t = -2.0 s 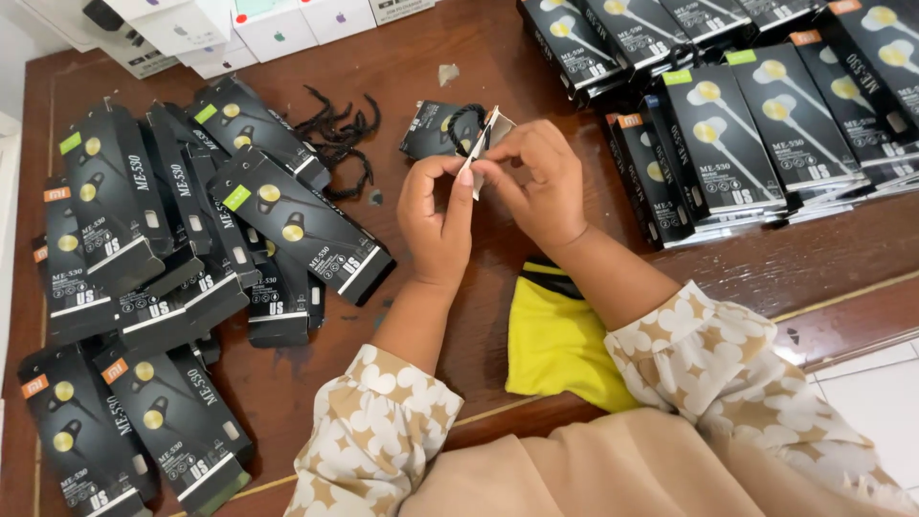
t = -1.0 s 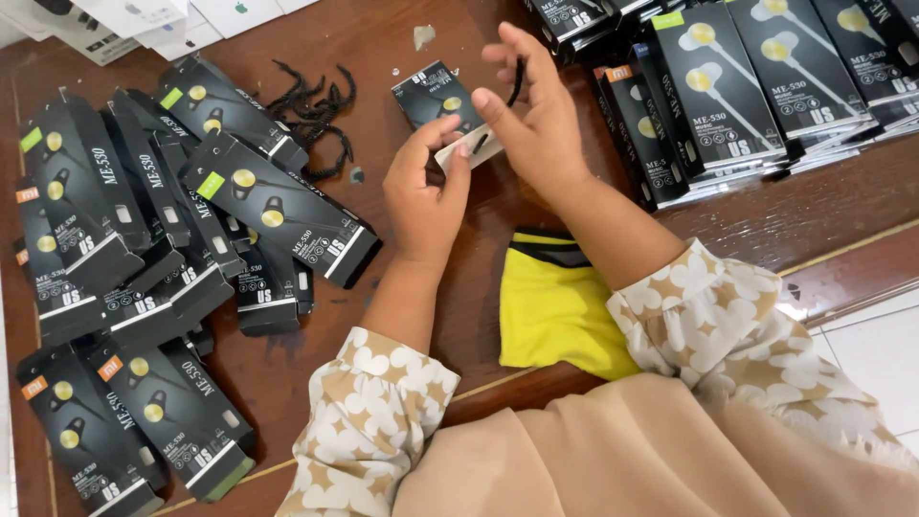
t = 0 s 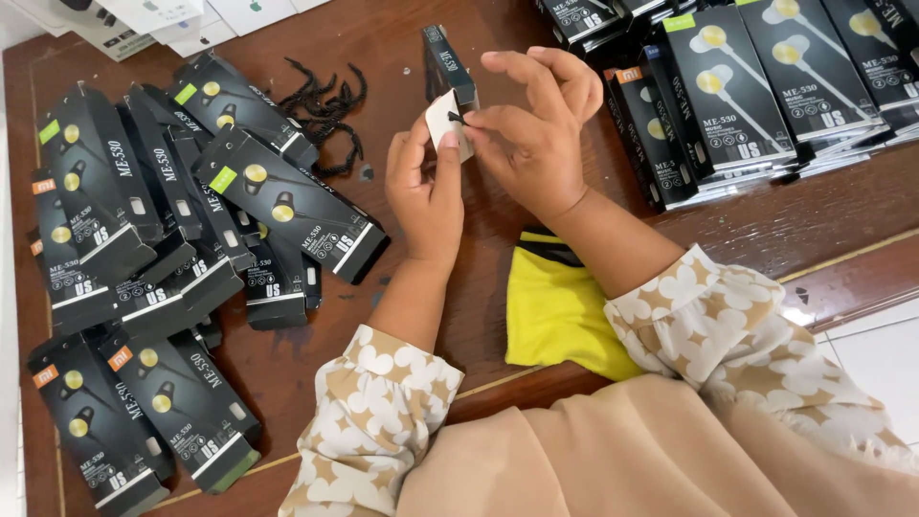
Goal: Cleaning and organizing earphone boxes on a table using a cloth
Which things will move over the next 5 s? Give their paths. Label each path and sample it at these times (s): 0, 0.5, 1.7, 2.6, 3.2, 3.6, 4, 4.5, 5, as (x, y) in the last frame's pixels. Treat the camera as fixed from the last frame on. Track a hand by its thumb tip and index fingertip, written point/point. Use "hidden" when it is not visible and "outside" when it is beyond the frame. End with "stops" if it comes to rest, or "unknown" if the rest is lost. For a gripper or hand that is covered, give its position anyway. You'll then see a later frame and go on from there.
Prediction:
black earphone box with orange logo: (449, 79) (455, 73) (472, 69) (434, 137) (433, 104) (446, 78) (420, 119) (419, 120) (427, 119)
left hand: (448, 138)/(440, 109) (448, 136)/(448, 108) (462, 139)/(458, 108) (335, 139)/(367, 126) (384, 123)/(314, 123) (442, 140)/(363, 90) (433, 153)/(433, 90) (428, 157)/(437, 91) (421, 171)/(441, 97)
right hand: (462, 117)/(468, 123) (461, 125)/(486, 148) (470, 115)/(479, 130) (484, 167)/(457, 81) (463, 134)/(506, 28) (491, 98)/(522, 39) (477, 140)/(464, 83) (472, 146)/(459, 91) (503, 138)/(466, 87)

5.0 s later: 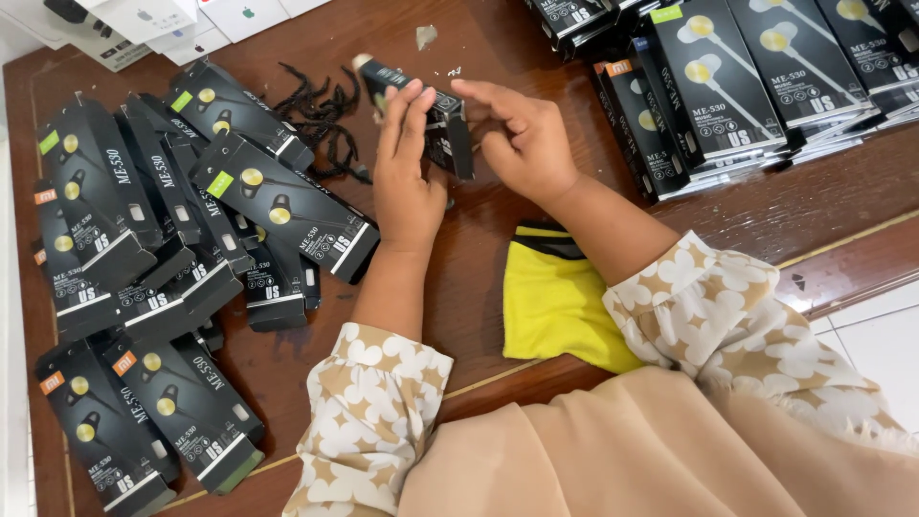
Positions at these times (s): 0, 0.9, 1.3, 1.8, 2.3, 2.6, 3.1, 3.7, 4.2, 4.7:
black earphone box with orange logo: (419, 118) (405, 96) (421, 81) (424, 112) (423, 125) (434, 134) (448, 190) (445, 194) (445, 184) (446, 179)
yellow cloth with black trim: (557, 299) (557, 299) (557, 299) (557, 299) (557, 299) (619, 320) (587, 265) (524, 152) (579, 248) (590, 331)
left hand: (416, 170)/(433, 95) (437, 137)/(398, 89) (432, 166)/(415, 94) (448, 168)/(469, 123) (457, 178)/(480, 155) (456, 183)/(485, 161) (470, 247)/(488, 233) (461, 255)/(487, 239) (469, 241)/(483, 229) (447, 239)/(410, 174)
right hand: (496, 134)/(457, 84) (477, 127)/(468, 111) (459, 143)/(460, 99) (484, 163)/(483, 143) (493, 237)/(494, 212) (572, 366)/(533, 333) (520, 245)/(506, 222) (473, 119)/(453, 112) (513, 240)/(501, 219) (483, 266)/(486, 249)

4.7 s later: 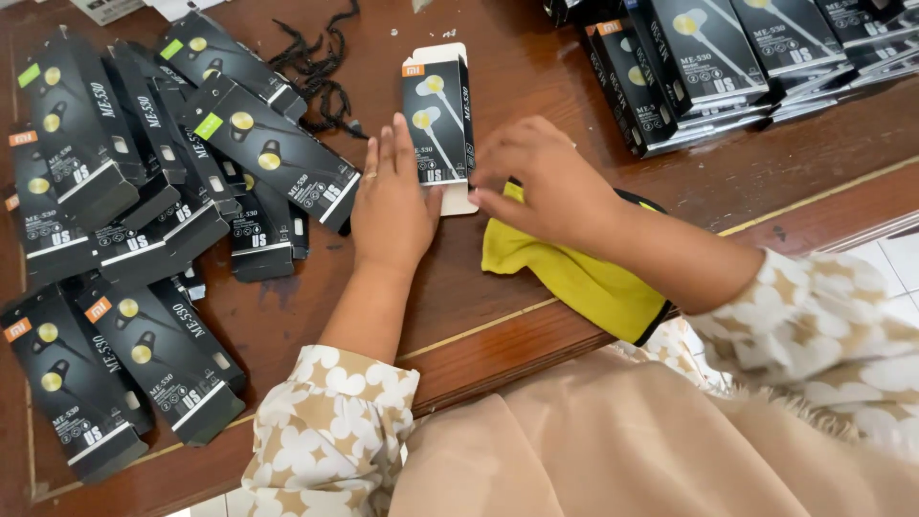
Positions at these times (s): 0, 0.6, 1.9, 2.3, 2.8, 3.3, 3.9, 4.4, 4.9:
black earphone box with orange logo: (438, 126) (438, 73) (432, 114) (422, 109) (426, 110) (443, 76) (419, 7) (412, 14) (452, 5)
yellow cloth with black trim: (577, 266) (574, 253) (531, 189) (506, 134) (514, 141) (540, 280) stops
left hand: (438, 190)/(403, 119) (447, 164)/(460, 109) (432, 189)/(454, 149) (430, 193)/(455, 150) (444, 203)/(454, 150) (434, 159)/(442, 99) (428, 101)/(400, 54) (439, 104)/(407, 59) (428, 101)/(424, 68)
right hand: (473, 204)/(476, 189) (461, 162)/(452, 95) (504, 118)/(493, 110) (474, 99)/(460, 82) (480, 113)/(465, 98) (484, 166)/(479, 131) (476, 90)/(469, 19) (468, 95)/(469, 16) (462, 79)/(463, 40)

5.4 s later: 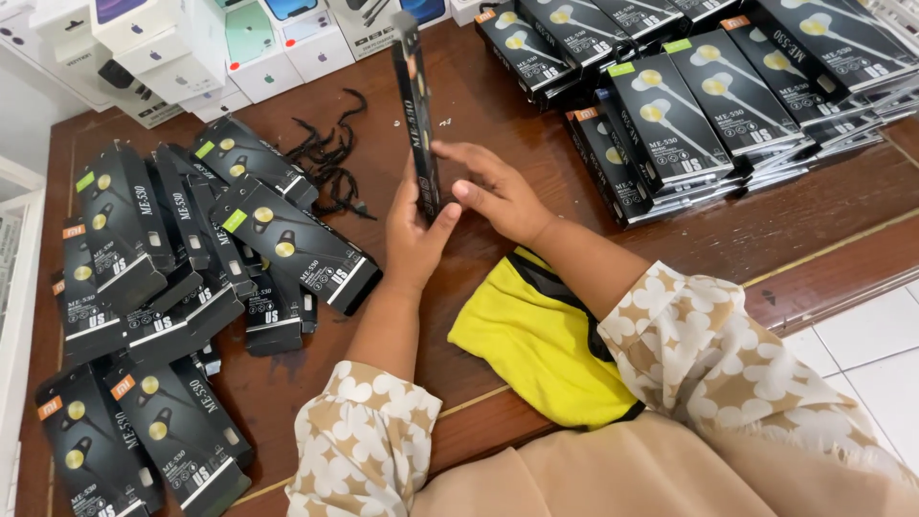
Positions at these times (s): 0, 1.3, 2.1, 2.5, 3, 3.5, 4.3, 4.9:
black earphone box with orange logo: (418, 118) (423, 123) (149, 157) (184, 195) (192, 191) stops
left hand: (449, 195)/(406, 146) (415, 188)/(392, 147) (185, 223)/(135, 199) (192, 237)/(160, 218) (213, 185)/(215, 162) (420, 168)/(411, 129) (431, 193)/(429, 163) (433, 163)/(436, 135)
right hand: (449, 182)/(441, 140) (448, 168)/(467, 99) (188, 205)/(205, 131) (204, 217)/(221, 176) (250, 171)/(251, 156) (427, 165)/(422, 143) (440, 178)/(435, 158) (444, 152)/(437, 135)

